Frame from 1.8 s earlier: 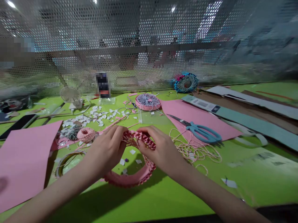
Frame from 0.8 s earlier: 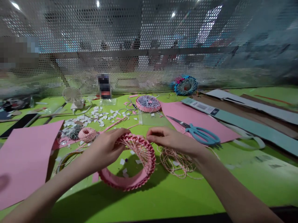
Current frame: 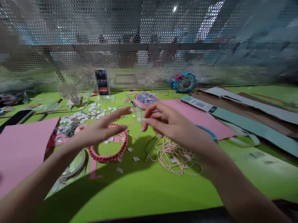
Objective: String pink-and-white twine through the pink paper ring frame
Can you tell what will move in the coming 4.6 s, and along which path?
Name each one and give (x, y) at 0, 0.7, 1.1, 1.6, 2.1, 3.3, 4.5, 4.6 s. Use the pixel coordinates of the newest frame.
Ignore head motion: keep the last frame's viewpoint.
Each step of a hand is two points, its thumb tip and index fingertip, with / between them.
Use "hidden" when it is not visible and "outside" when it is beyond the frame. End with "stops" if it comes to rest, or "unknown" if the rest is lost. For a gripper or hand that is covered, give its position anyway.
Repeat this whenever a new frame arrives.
pink paper ring frame: (108, 144) (108, 144) (108, 144) (108, 144) (108, 144) (58, 122) (107, 144) (95, 119)
pink-and-white twine: (176, 155) (178, 154) (176, 155) (177, 154) (176, 160) hidden (174, 147) (177, 147)
left hand: (125, 128)/(129, 112) (110, 125)/(115, 116) (107, 127)/(110, 131) (87, 96)/(90, 99) (115, 109)/(115, 102) (59, 110)/(50, 77) (106, 127)/(109, 118) (90, 110)/(91, 101)
right hand: (147, 121)/(148, 120) (165, 126)/(164, 133) (158, 135)/(158, 141) (173, 108)/(172, 113) (158, 133)/(152, 133) unknown

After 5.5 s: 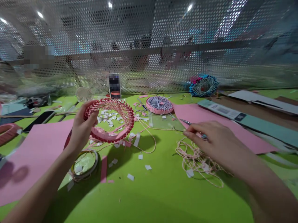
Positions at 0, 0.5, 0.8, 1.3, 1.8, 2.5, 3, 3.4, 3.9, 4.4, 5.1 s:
pink paper ring frame: (109, 121) (114, 124) (117, 127) (118, 126) (119, 127) (125, 134) (121, 131) (121, 131) (118, 128) (118, 128) (126, 130)
pink-and-white twine: (197, 159) (196, 159) (192, 161) (199, 158) (199, 157) (199, 156) (198, 158) (199, 158) (208, 159) (201, 157) (198, 157)
right hand: (186, 132)/(189, 138) (187, 118)/(188, 127) (179, 128)/(170, 137) (144, 150)/(133, 156) (157, 149)/(149, 149) (146, 153)/(142, 149) (145, 152)/(145, 154) (139, 164)/(145, 148) (154, 148)/(146, 145) (147, 142)/(142, 143) (148, 147)/(140, 148)

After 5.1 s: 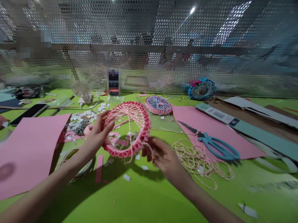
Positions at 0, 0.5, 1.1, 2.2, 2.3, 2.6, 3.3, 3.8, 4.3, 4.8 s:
pink paper ring frame: (126, 129) (136, 138) (122, 135) (126, 134) (125, 136) (124, 136) (130, 134) stops
left hand: (115, 122)/(111, 112) (132, 148)/(134, 147) (137, 159)/(138, 152) (134, 149)/(135, 142) (136, 151)/(138, 145) (135, 146)/(131, 149) (133, 145)/(130, 142) (137, 150)/(134, 140) (135, 153)/(135, 151) (137, 157)/(133, 146)
right hand: (147, 148)/(139, 149) (149, 142)/(145, 140) (150, 146)/(141, 139) (150, 145)/(140, 140) (149, 147)/(137, 141) (146, 151)/(134, 145) (148, 148)/(140, 146) (148, 150)/(138, 147) (150, 156)/(139, 153) (148, 150)/(140, 149)

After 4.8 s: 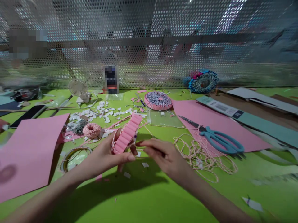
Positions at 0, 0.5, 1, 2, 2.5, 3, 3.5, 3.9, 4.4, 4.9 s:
pink paper ring frame: (126, 134) (121, 130) (110, 122) (108, 116) (69, 84) (121, 109) (115, 119) (120, 123) (124, 127) (119, 121)
pink-and-white twine: (203, 157) (187, 158) (173, 155) (169, 155) (158, 150) (189, 154) (147, 163) (141, 162) (136, 169) (134, 162)
left hand: (134, 155)/(131, 144) (127, 149)/(127, 135) (125, 142)/(119, 145) (129, 149)/(116, 143) (98, 122)/(91, 119) (133, 153)/(131, 143) (128, 153)/(127, 148) (132, 156)/(130, 151) (136, 164)/(130, 156) (126, 167)/(121, 153)
right hand: (146, 147)/(138, 147) (170, 126)/(166, 128) (183, 130)/(175, 129) (162, 129)/(158, 130) (196, 135)/(183, 130) (136, 147)/(127, 142) (165, 134)/(154, 130) (157, 131)/(152, 136) (141, 157)/(137, 152) (151, 129)/(156, 134)

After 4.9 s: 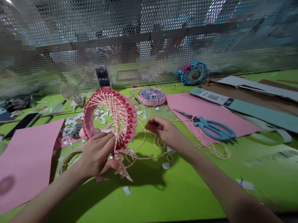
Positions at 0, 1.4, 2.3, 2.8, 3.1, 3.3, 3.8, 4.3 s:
pink paper ring frame: (110, 121) (101, 115) (87, 108) (47, 93) (32, 87) (60, 95) (67, 105) (102, 118)
pink-and-white twine: (130, 160) (120, 142) (127, 140) (115, 133) (111, 134) (113, 137) (116, 146) (116, 153)
left hand: (119, 164)/(116, 152) (103, 139)/(106, 134) (98, 120)/(90, 122) (69, 110)/(57, 99) (56, 106)/(42, 94) (79, 116)/(66, 109) (82, 122)/(77, 111) (108, 130)/(99, 127)
right hand: (144, 126)/(149, 130) (135, 144)/(134, 148) (167, 134)/(165, 139) (236, 101)/(239, 91) (192, 131)/(178, 129) (170, 133)/(164, 132) (188, 138)/(182, 137) (186, 122)/(181, 121)

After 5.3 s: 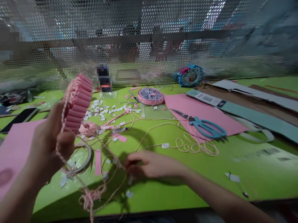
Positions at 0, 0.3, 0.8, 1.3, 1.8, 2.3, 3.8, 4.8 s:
pink paper ring frame: (94, 117) (91, 118) (111, 122) (110, 125) (78, 113) (94, 119) (105, 127) (113, 125)
pink-and-white twine: (100, 186) (108, 159) (152, 137) (148, 134) (159, 158) (145, 162) (147, 164) (164, 153)
right hand: (129, 169)/(127, 176) (164, 120)/(163, 124) (125, 147)/(125, 148) (129, 141)/(129, 144) (159, 130)/(158, 127) (124, 129)/(124, 137) (119, 132)/(120, 136) (122, 137)/(119, 139)

